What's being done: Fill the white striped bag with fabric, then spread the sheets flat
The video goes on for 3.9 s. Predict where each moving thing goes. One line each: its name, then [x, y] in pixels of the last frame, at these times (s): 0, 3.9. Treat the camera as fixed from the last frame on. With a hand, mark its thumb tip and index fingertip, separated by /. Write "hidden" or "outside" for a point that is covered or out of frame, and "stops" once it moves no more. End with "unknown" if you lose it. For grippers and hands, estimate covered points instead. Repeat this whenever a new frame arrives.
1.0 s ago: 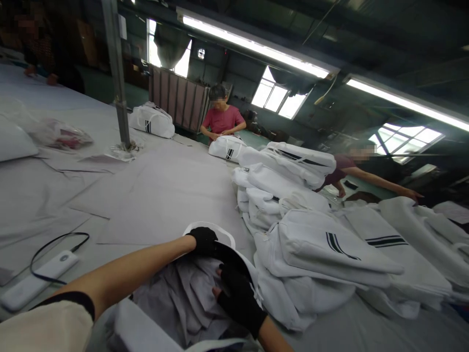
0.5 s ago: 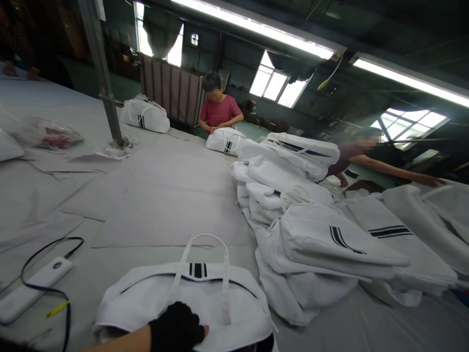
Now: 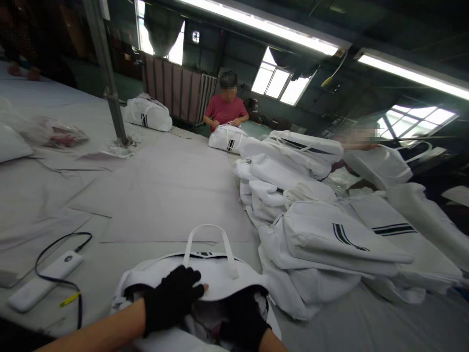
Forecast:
white striped bag: [196, 298] [203, 290]
left hand: [184, 300]/[202, 285] [188, 279]/[197, 263]
right hand: [215, 327]/[218, 283] [213, 294]/[214, 269]

